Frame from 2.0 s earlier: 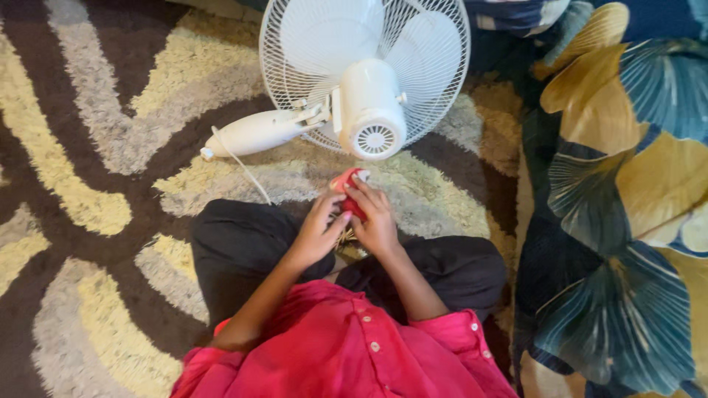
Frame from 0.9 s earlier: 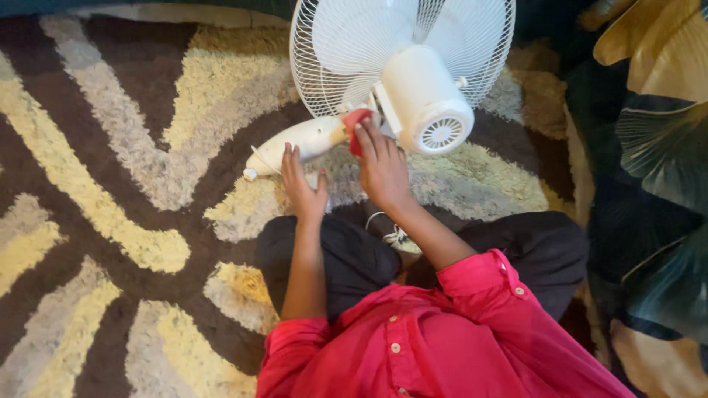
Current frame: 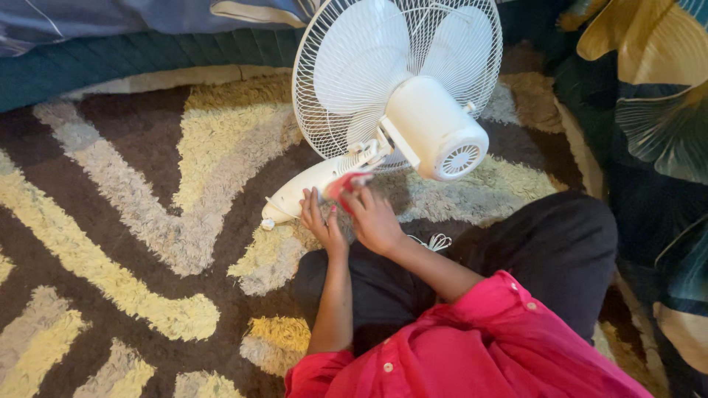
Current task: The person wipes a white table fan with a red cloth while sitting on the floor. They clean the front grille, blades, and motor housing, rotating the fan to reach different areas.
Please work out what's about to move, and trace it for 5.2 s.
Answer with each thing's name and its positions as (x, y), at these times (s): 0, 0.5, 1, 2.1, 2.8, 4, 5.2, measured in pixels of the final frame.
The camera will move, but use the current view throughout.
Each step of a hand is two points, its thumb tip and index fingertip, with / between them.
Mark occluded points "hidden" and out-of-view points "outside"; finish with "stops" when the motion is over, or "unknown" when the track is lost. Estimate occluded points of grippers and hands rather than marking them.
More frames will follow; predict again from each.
white table fan: (400, 97) (394, 91) (384, 89) (415, 137) (404, 143) (408, 122) (393, 115)
red cloth: (345, 186) (404, 122) (393, 115) (418, 171) (458, 51) (530, 31) (497, 63)
left hand: (335, 208)/(313, 190) (339, 206)/(312, 186) (363, 172)/(334, 147) (439, 74)/(423, 29) (462, 17)/(452, 10) (476, 2)/outside outside
right hand: (356, 218)/(345, 190) (411, 148)/(404, 125) (392, 123)/(397, 91) (430, 180)/(428, 157) (460, 90)/(470, 49) (532, 49)/(549, 10) (504, 74)/(515, 44)

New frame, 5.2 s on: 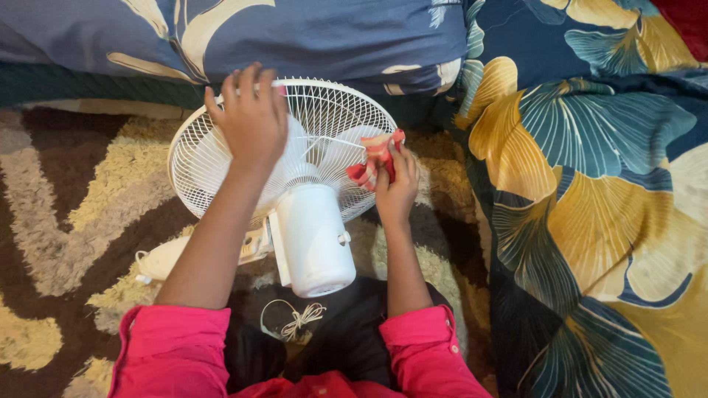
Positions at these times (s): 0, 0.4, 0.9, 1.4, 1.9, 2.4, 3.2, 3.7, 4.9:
white table fan: (293, 182) (297, 178) (294, 178) (292, 178) (288, 179) (283, 178) (278, 187) (283, 184) (292, 167)
red cloth: (375, 158) (373, 146) (377, 161) (378, 176) (384, 153) (362, 149) (388, 180) (366, 149) (354, 182)
left hand: (280, 87)/(270, 71) (315, 101)/(301, 73) (305, 109)/(278, 73) (294, 106)/(268, 72) (289, 101)/(259, 67) (295, 108)/(262, 67) (288, 113)/(253, 72) (296, 114)/(264, 75) (304, 123)/(272, 87)
right hand: (384, 168)/(391, 144) (380, 163)/(383, 135) (388, 170)/(390, 148) (385, 178)/(391, 165) (397, 160)/(402, 138) (363, 156)/(376, 131) (390, 173)/(384, 167) (377, 150)/(387, 129) (329, 200)/(348, 185)

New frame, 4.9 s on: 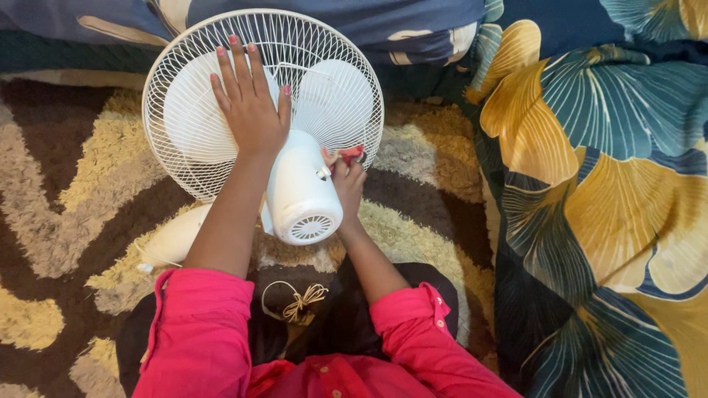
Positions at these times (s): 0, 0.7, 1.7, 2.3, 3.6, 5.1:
white table fan: (277, 138) (286, 152) (283, 152) (282, 152) (274, 170) (269, 188)
red cloth: (347, 155) (347, 129) (356, 160) (352, 169) (342, 168) (299, 176)
left hand: (288, 88)/(249, 46) (315, 104)/(288, 62) (308, 105)/(275, 61) (304, 104)/(269, 62) (296, 127)/(263, 94) (289, 200)/(280, 156)
right hand: (321, 174)/(341, 158) (349, 157)/(341, 129) (341, 179)/(348, 170) (346, 178)/(346, 177) (350, 183)/(345, 173) (306, 182)/(306, 167)

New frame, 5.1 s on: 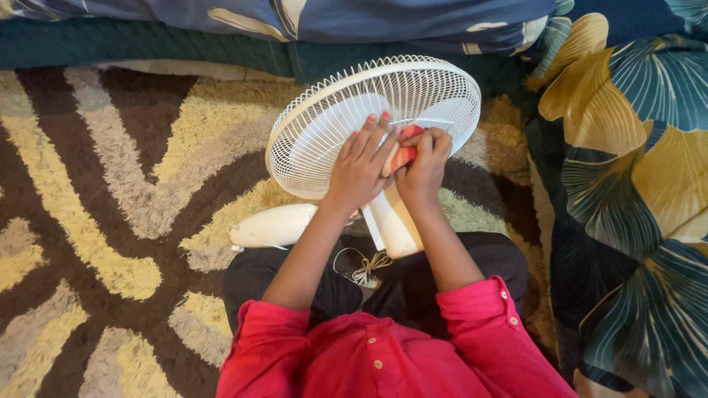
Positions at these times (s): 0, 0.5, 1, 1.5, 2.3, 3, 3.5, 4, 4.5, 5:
white table fan: (376, 160) (409, 161) (443, 150) (430, 161) (408, 166) (407, 176) (400, 181) (433, 153) (436, 150) (428, 158)
red cloth: (402, 150) (450, 159) (494, 153) (468, 166) (460, 169) (452, 178) (441, 186) (430, 194) (437, 198) (427, 206)
left hand: (389, 172)/(392, 131) (358, 185)/(299, 149) (409, 160)/(377, 93) (367, 158)/(343, 116) (310, 187)/(306, 163) (321, 194)/(308, 171) (399, 188)/(371, 150) (460, 154)/(451, 110) (476, 160)/(464, 114) (473, 172)/(455, 129)
right hand: (405, 157)/(411, 142) (451, 160)/(462, 155) (492, 150)/(508, 147) (471, 161)/(483, 160) (456, 173)/(468, 166) (436, 181)/(453, 172) (419, 185)/(420, 186) (429, 189)/(433, 176) (434, 187)/(434, 172) (427, 195)/(427, 188)

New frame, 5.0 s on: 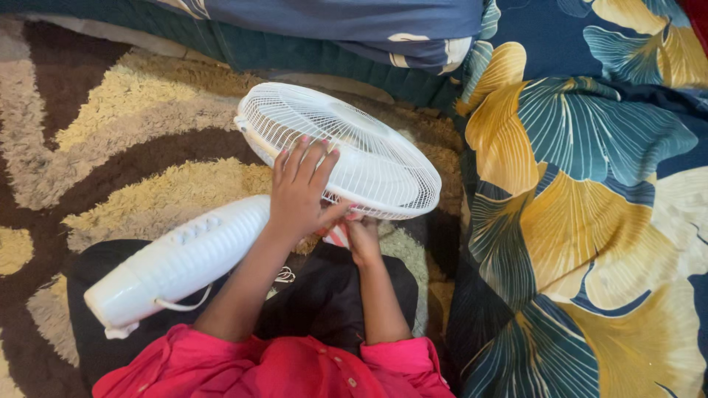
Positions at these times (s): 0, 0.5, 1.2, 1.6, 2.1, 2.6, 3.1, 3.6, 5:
white table fan: (332, 177) (275, 175) (229, 177) (234, 178) (243, 177) (245, 179) (244, 178) (246, 177) (213, 173)
red cloth: (343, 227) (336, 215) (288, 230) (217, 252) (204, 249) (202, 245) (209, 250) (212, 252) (193, 195)
left hand: (353, 202)/(334, 152) (260, 187)/(223, 144) (134, 270)/(115, 238) (135, 325)/(93, 282) (187, 284)/(154, 229) (181, 278)/(163, 225) (180, 276)/(161, 225) (182, 277)/(163, 226) (154, 196)/(144, 166)
right hand: (344, 214)/(347, 207) (338, 225)/(342, 206) (292, 239)/(293, 216) (230, 260)/(221, 230) (220, 258)/(200, 231) (212, 252)/(197, 230) (221, 257)/(205, 236) (225, 260)/(208, 240) (209, 209)/(188, 178)

